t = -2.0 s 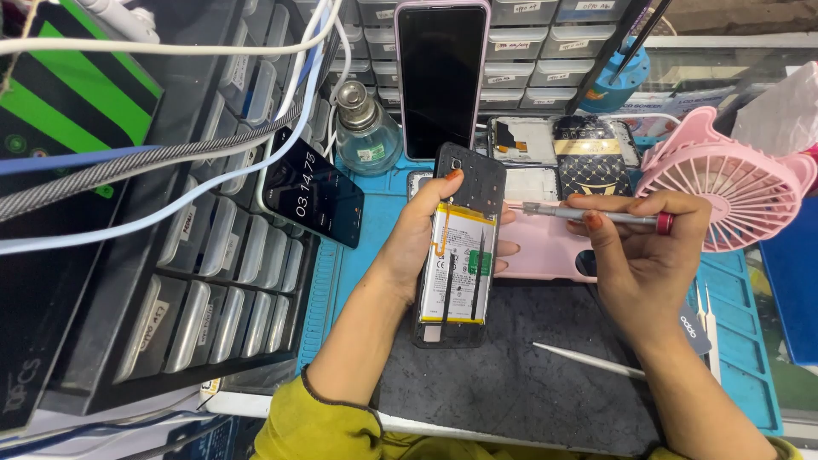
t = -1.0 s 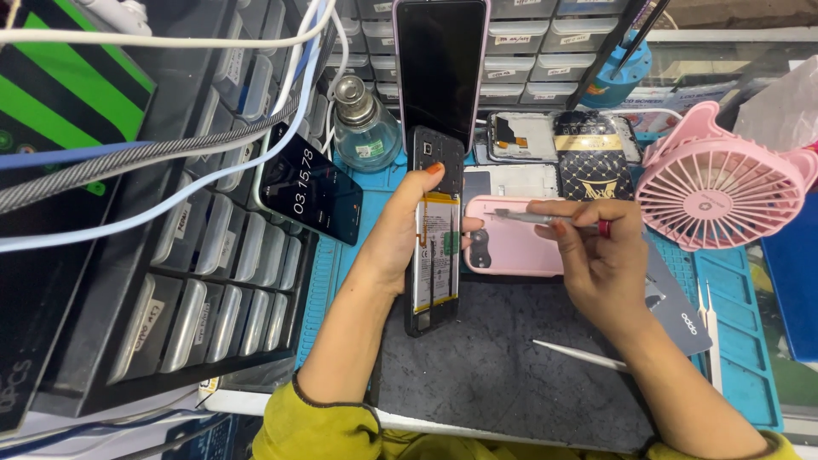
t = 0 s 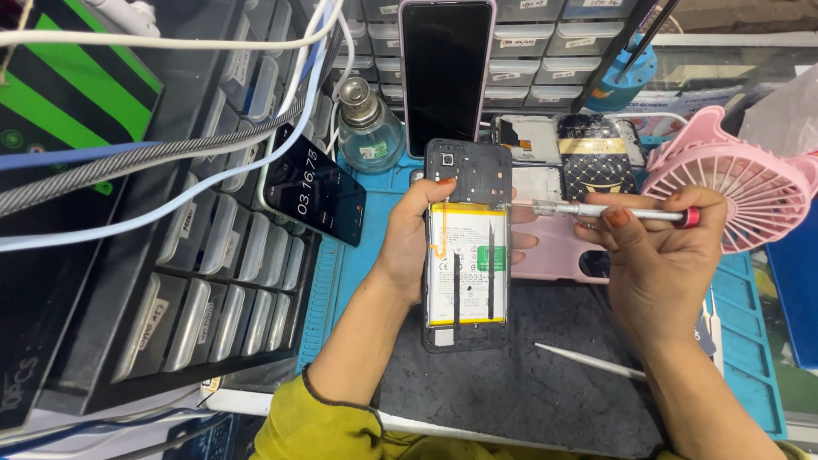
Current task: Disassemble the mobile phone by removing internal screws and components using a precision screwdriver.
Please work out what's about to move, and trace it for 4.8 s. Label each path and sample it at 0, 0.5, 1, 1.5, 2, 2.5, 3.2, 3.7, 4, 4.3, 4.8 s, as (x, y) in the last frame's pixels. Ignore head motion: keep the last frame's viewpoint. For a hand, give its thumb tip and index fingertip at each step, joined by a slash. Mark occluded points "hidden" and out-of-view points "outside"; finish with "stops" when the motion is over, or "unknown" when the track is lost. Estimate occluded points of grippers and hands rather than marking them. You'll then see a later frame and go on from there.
opened black phone with exposed battery: (467, 245) (470, 249) (474, 250) (481, 257) (485, 257) (487, 259) (488, 257) (491, 260) (489, 261) (489, 259) (444, 238)
silver precision screwdriver with red cap: (607, 212) (604, 212) (605, 223) (601, 250) (616, 248) (619, 247) (627, 241) (632, 248) (633, 250) (629, 246) (620, 282)
left hand: (453, 184)/(521, 194) (457, 187)/(526, 196) (467, 192)/(525, 208) (488, 207)/(529, 211) (492, 212)/(533, 214) (493, 214)/(539, 229) (489, 211)/(542, 232) (492, 213)/(546, 236) (491, 215)/(546, 238) (490, 213)/(544, 236) (427, 184)/(486, 183)
right hand: (617, 212)/(673, 209) (610, 211)/(670, 207) (603, 225)/(672, 232) (590, 256)/(662, 263) (607, 250)/(689, 260) (601, 249)/(697, 251) (620, 234)/(711, 256) (599, 244)/(702, 265) (601, 247)/(708, 262) (605, 241)/(699, 256) (557, 298)/(529, 280)

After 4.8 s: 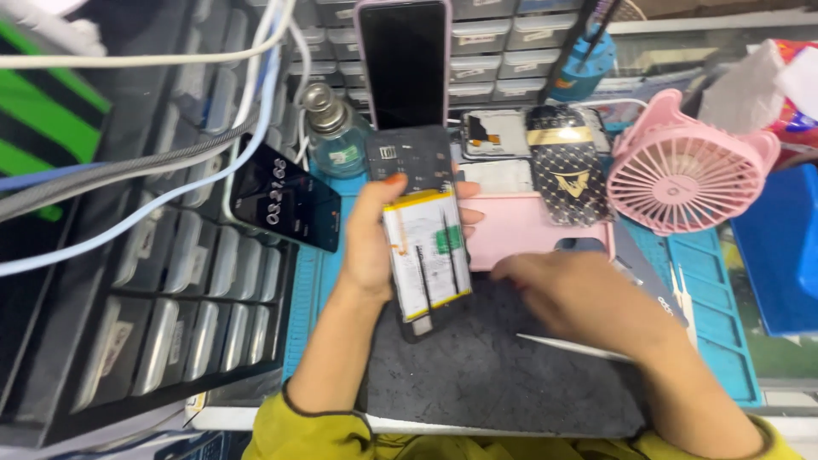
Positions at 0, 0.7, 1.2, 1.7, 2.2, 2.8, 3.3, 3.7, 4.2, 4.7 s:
opened black phone with exposed battery: (422, 234) (495, 274) (493, 287) (494, 285) (487, 283) (492, 280) (490, 276) (445, 242) (462, 255) (482, 261)
silver precision screwdriver with red cap: (578, 263) (567, 314) (567, 314) (567, 314) (567, 314) (567, 314) (567, 314) (546, 315) (614, 251) (626, 262)
left hand: (402, 181)/(461, 178) (499, 244)/(532, 251) (500, 255)/(523, 264) (516, 258)/(514, 275) (506, 261)/(499, 258) (525, 262)/(507, 236) (520, 251)/(513, 247) (471, 211)/(462, 201) (482, 221)/(478, 215) (501, 228)/(502, 217)
right hand: (537, 288)/(509, 271) (560, 243)/(554, 239) (528, 245)/(529, 246) (539, 251)/(537, 251) (531, 253)/(531, 259) (541, 252)/(542, 261) (635, 231)/(639, 256) (532, 331)/(536, 303) (618, 246)/(617, 241) (685, 269)/(674, 258)

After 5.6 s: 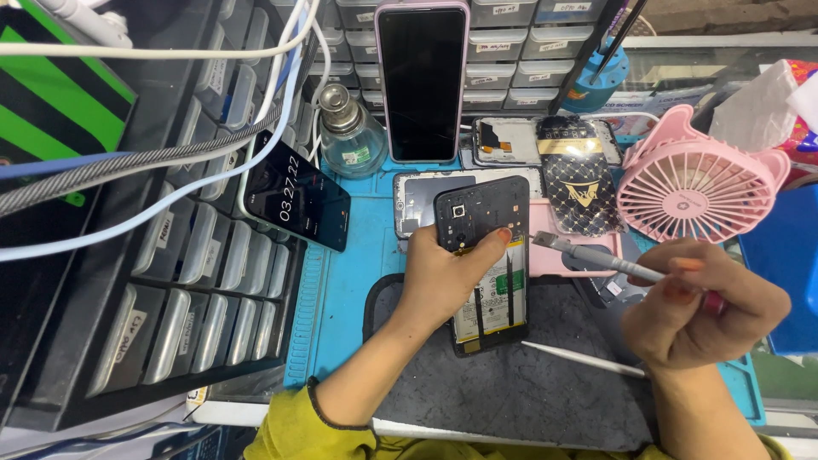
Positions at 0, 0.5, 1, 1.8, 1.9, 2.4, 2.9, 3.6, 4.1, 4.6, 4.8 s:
opened black phone with exposed battery: (486, 264) (485, 266) (484, 266) (480, 260) (479, 260) (479, 261) (481, 262) (479, 263) (452, 244) (420, 218) (418, 214)
silver precision screwdriver with red cap: (622, 266) (609, 263) (605, 259) (600, 249) (600, 248) (598, 248) (600, 253) (605, 248) (493, 364) (416, 445) (598, 296)
left hand: (503, 233)/(504, 222) (503, 235)/(502, 228) (499, 234)/(502, 241) (492, 228)/(491, 242) (493, 229)/(493, 241) (491, 227)/(493, 231) (494, 230)/(488, 249) (492, 229)/(494, 230) (473, 202)/(468, 212) (424, 182)/(421, 193) (425, 180)/(420, 192)
right hand: (685, 275)/(674, 262) (652, 278)/(657, 270) (584, 276)/(626, 245) (588, 257)/(640, 245) (586, 260)/(642, 238) (589, 255)/(637, 239) (581, 257)/(636, 247) (590, 247)/(646, 244) (515, 441)/(469, 452) outside (624, 390)/(592, 357)

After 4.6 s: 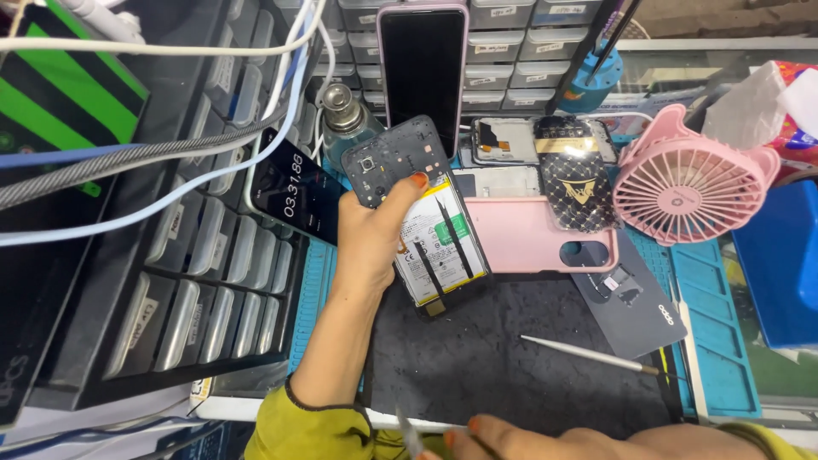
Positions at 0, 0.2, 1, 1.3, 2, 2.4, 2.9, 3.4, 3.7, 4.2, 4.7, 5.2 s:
opened black phone with exposed battery: (418, 215) (415, 211) (434, 236) (464, 246) (493, 256) stops
silver precision screwdriver with red cap: (413, 441) (592, 290) (533, 227) (623, 195) (600, 213) (603, 216) (625, 214) (627, 217) (628, 218) (631, 223) (609, 230) (590, 235)
left hand: (421, 179)/(419, 189) (422, 177)/(418, 189) (447, 205)/(442, 217) (471, 218)/(442, 233) (501, 224)/(499, 227) (503, 213)/(488, 245) (498, 209)/(475, 247) (494, 209)/(482, 232) (495, 206)/(489, 224) (495, 203)/(494, 216) (486, 196)/(465, 242) (477, 202)/(453, 240)
right hand: outside (617, 382)/(586, 351) (533, 224)/(558, 228) (622, 199)/(686, 196) (609, 212)/(674, 215) (605, 214)/(672, 217) (630, 210)/(700, 215) (629, 215)/(702, 220) (630, 216)/(704, 221) (634, 221)/(707, 227) (617, 230)/(687, 251) (592, 242)/(663, 259)

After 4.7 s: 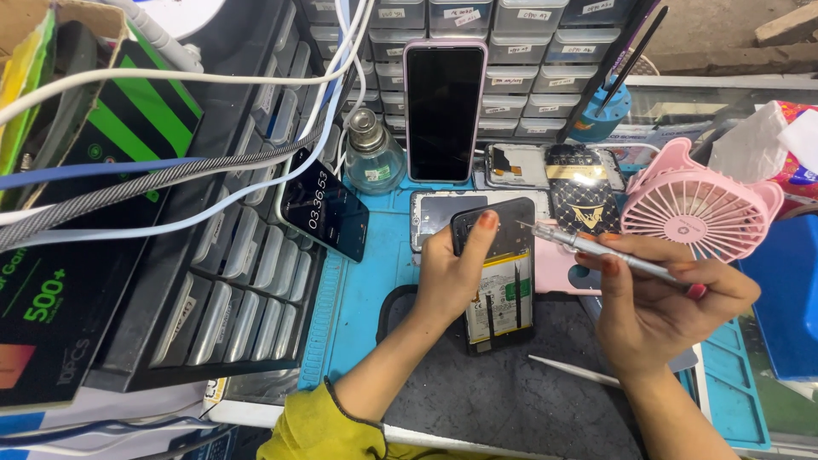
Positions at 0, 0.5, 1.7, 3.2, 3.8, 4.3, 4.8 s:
opened black phone with exposed battery: (497, 276) (498, 276) (502, 285) (505, 284) (501, 284) (506, 286) (508, 291)
silver precision screwdriver with red cap: (610, 254) (591, 259) (609, 273) (627, 269) (630, 273) (609, 278) (611, 283)
left hand: (493, 218)/(472, 261) (484, 223)/(460, 259) (500, 240)/(494, 242) (508, 240)/(499, 232) (498, 242)/(495, 235) (507, 247)/(505, 224) (511, 250)/(512, 216)
right hand: (617, 255)/(683, 277) (593, 265)/(661, 283) (609, 280)/(683, 300) (628, 268)/(703, 284) (634, 275)/(706, 297) (607, 286)/(678, 305) (602, 286)/(671, 306)

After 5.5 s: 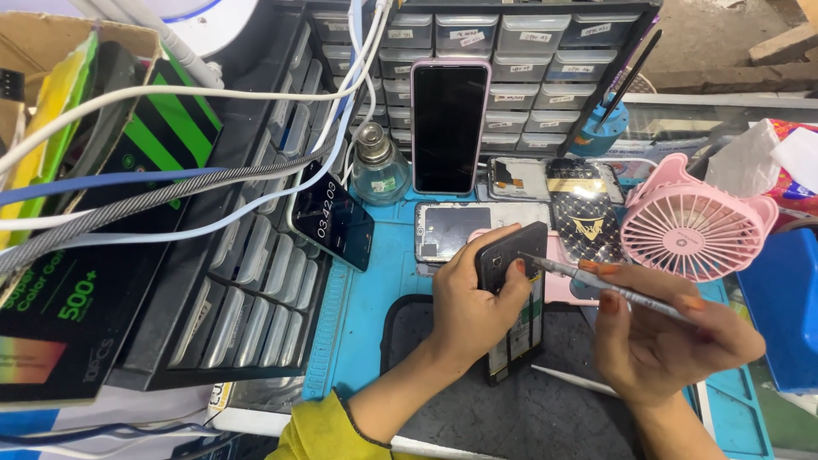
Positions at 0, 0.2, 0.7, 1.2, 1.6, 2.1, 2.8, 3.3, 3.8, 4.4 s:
opened black phone with exposed battery: (513, 303) (511, 304) (512, 303) (514, 305) (518, 306) (519, 306) (521, 306) (518, 305) (539, 299) (549, 303)
silver precision screwdriver with red cap: (612, 290) (615, 296) (614, 295) (618, 294) (627, 301) (627, 293) (632, 299) (664, 306) (605, 308) (598, 311)
left hand: (517, 265)/(514, 229) (518, 264)/(514, 230) (518, 265)/(513, 229) (519, 262)/(513, 232) (522, 265)/(518, 233) (522, 265)/(517, 233) (527, 273)/(522, 234) (525, 273)/(522, 234) (545, 308)/(552, 252) (553, 322)/(557, 260)
right hand: (614, 296)/(684, 316) (612, 297)/(680, 321) (613, 296)/(681, 322) (608, 295)/(684, 314) (608, 302)/(702, 311) (609, 299)/(697, 310) (608, 302)/(701, 317) (658, 286)/(679, 274) (562, 286)/(571, 292) (575, 289)/(580, 296)

